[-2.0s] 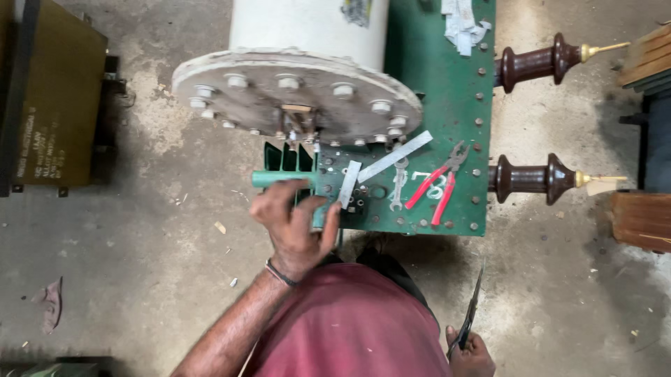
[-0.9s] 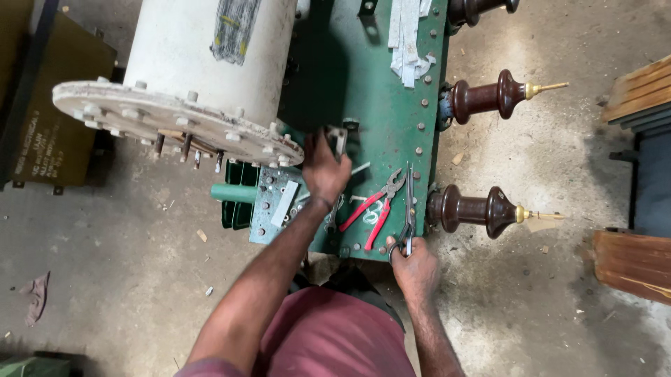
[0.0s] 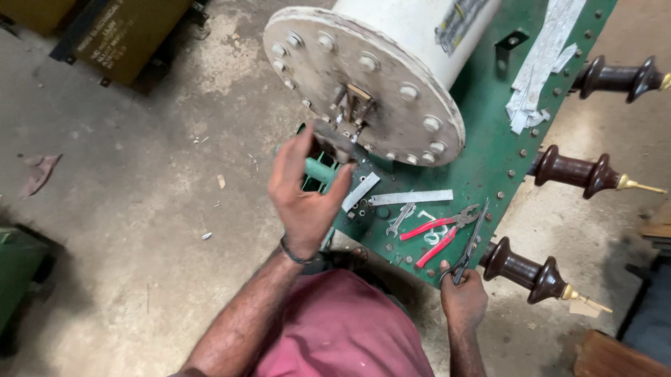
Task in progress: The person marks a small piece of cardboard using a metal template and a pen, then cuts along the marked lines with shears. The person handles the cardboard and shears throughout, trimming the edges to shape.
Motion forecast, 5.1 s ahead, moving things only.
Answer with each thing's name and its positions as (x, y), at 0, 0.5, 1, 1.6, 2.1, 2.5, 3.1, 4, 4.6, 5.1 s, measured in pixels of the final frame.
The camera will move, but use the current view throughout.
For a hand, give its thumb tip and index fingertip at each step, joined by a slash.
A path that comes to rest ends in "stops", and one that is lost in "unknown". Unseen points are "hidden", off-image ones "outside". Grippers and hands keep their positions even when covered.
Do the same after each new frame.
black-handled shears: (472, 245) (468, 253) (471, 246) (468, 245) (467, 242) (465, 247) (472, 243) (470, 239) (437, 217) (437, 217)
slotted metal template: (335, 143) (334, 133) (344, 124) (341, 121) (336, 126) (331, 129) (328, 134) (301, 204) (403, 275) (477, 321)
left hand: (347, 167)/(311, 127) (341, 154)/(309, 109) (353, 150)/(313, 113) (344, 146)/(310, 115) (345, 147)/(309, 117) (353, 145)/(307, 108) (349, 149)/(312, 110) (307, 227)/(314, 191) (405, 271)/(405, 281) (489, 321)/(474, 319)
right hand: (443, 265)/(456, 279) (440, 269)/(455, 284) (443, 269)/(459, 283) (439, 266)/(453, 281) (437, 265)/(452, 280) (436, 265)/(452, 282) (435, 259)/(459, 273) (435, 262)/(465, 268) (435, 301)/(442, 295) outside

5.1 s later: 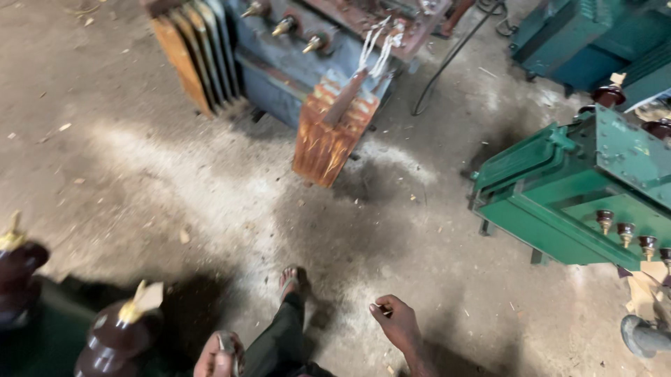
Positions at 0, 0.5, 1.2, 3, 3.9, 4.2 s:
slotted metal template: (230, 351) (317, 201) (348, 77) hidden (403, 13) (393, 83)
coiled cardboard strip: hidden hidden outside outside (343, 16) (367, 65)
blue ballpoint pen: hidden hidden outside outside outside (341, 40)
left hand: (225, 347)/(234, 345) (314, 193)/(318, 206) (332, 63)/(347, 80) unknown
right hand: (370, 307)/(377, 305) (440, 201)/(444, 201) outside outside (307, 23)/(302, 16) (350, 67)/(334, 68)

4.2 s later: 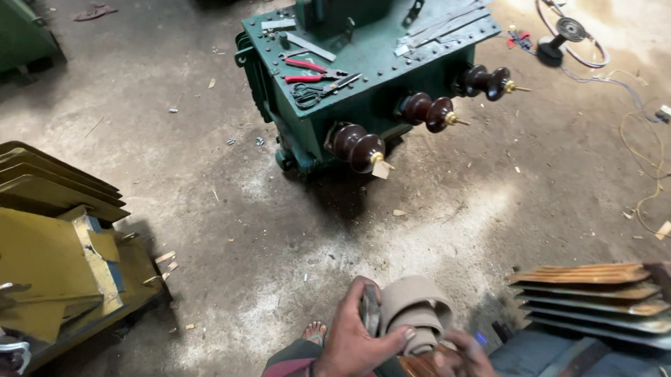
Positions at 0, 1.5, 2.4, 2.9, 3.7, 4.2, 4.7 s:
slotted metal template: (370, 309) (351, 75) (362, 78) (357, 102) (380, 76) (375, 77) (370, 99)
coiled cardboard strip: (414, 312) (388, 46) (398, 30) (399, 57) (424, 54) (445, 22) (410, 60)
blue ballpoint pen: (477, 340) (390, 90) (406, 83) (429, 57) (458, 49) (472, 19) (429, 67)
left hand: (411, 337)/(379, 296) (357, 84)/(352, 72) (376, 81)/(365, 84) (359, 109)/(354, 93) (375, 85)/(386, 70) (379, 82)/(380, 70) (372, 105)/(365, 94)
right hand: (443, 344)/(452, 325) (378, 101)/(376, 113) (388, 92)/(385, 100) (420, 57)/(412, 70) (431, 59)/(435, 74) (445, 29)/(453, 44) (411, 76)/(411, 87)

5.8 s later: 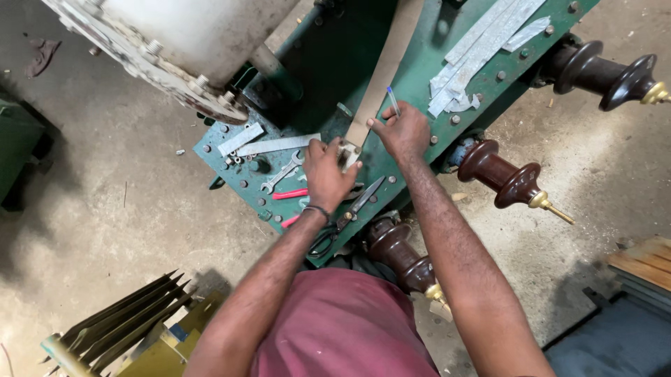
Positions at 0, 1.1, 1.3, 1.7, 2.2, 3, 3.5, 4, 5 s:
black-handled shears: (350, 215) (350, 215) (350, 215) (350, 215) (350, 215) (350, 215) (350, 215) (350, 215) (330, 217)
slotted metal template: (348, 155) (337, 162) (335, 164) (336, 169) (336, 165) (334, 169) (332, 168) (321, 167) (285, 191)
coiled cardboard strip: (386, 68) (361, 89) stops
blue ballpoint pen: (393, 102) (316, 139) (316, 144) (335, 150) (374, 129) (355, 168) (384, 164) (374, 166) (374, 166)
left hand: (356, 166)/(334, 141) (345, 189)/(317, 173) (343, 188)/(317, 175) (339, 191)/(319, 177) (343, 182)/(326, 174) (341, 186)/(323, 180) (339, 184)/(322, 179) (329, 180)/(310, 173) (335, 226)/(328, 219)
right hand: (369, 124)/(387, 120) (348, 145)/(352, 134) (346, 147)/(350, 138) (343, 151)/(349, 144) (368, 132)/(370, 134) (347, 158)/(339, 151) (375, 156)/(371, 153) (395, 171)/(404, 161) (388, 202)/(397, 197)

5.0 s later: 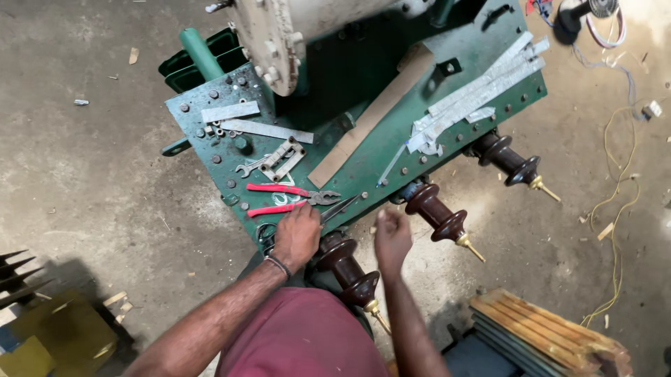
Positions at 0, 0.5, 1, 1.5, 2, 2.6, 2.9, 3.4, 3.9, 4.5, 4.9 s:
black-handled shears: (326, 216) (376, 248) (395, 252) (401, 249) (415, 256) (378, 234) (378, 232) (375, 231) (373, 225) stops
coiled cardboard strip: (372, 115) (372, 115) (372, 115) (372, 115) (387, 133) (391, 163) stops
left hand: (322, 226)/(317, 217) (379, 236)/(373, 228) (390, 232)/(403, 236) (393, 211)/(376, 190) (353, 199)/(342, 178) (349, 215)/(345, 215) (352, 216)/(351, 210) (349, 218)/(347, 211) (351, 217)/(351, 218) stops
right hand: (376, 215)/(381, 213) (380, 269)/(375, 264) (400, 301)/(401, 283) (399, 295)/(395, 287) (408, 294)/(402, 282) (407, 281)/(392, 265) (405, 273)/(389, 263) (398, 277)/(395, 267) (397, 265)/(389, 257) (393, 264)/(391, 258) (386, 260)/(386, 253)

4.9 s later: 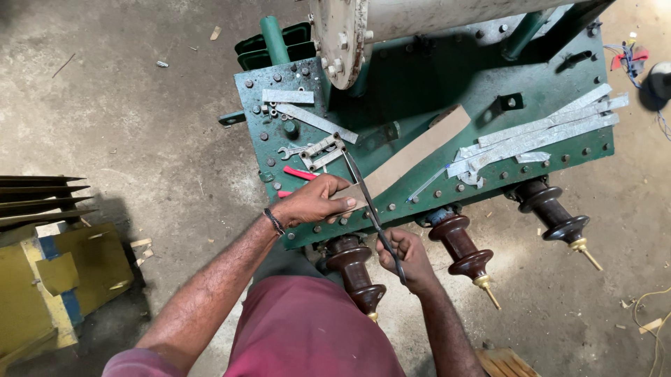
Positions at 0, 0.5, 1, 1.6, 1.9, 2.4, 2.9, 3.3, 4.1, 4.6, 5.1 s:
black-handled shears: (373, 216) (404, 211) (375, 200) (367, 182) (364, 183) (368, 194) (366, 238) (352, 193) (358, 167) stops
slotted metal template: (322, 152) (322, 152) (322, 152) (322, 152) (322, 152) (322, 152) (322, 152) (289, 103) (309, 160) (261, 124) (239, 105)
coiled cardboard strip: (409, 156) (434, 104) stops
small cardboard piece: hidden (332, 201) (318, 210) (286, 203) (280, 195) (308, 197) (378, 159) (314, 136) (267, 157) (271, 149) (285, 141)
red-handled pliers: (297, 182) (297, 182) (297, 182) (297, 182) (297, 182) (309, 186) (385, 146) (386, 133) stops
left hand: (356, 203)/(355, 208) (330, 202)/(341, 187) (317, 206)/(326, 199) (284, 206)/(289, 188) (287, 213)/(276, 188) (299, 207)/(304, 182) (369, 172)/(364, 150) (309, 149)/(300, 125) (272, 168)/(269, 161) (265, 146)/(272, 135) (267, 142)/(275, 135)
right hand: (380, 256)/(383, 252) (390, 244)/(393, 250) (347, 221)/(361, 227) (325, 198)/(353, 197) (338, 198)/(362, 192) (361, 197)/(369, 202) (363, 242)/(367, 243) (350, 195)/(358, 196) (300, 194)/(326, 169) (270, 172)/(306, 140) (262, 174)/(303, 149)

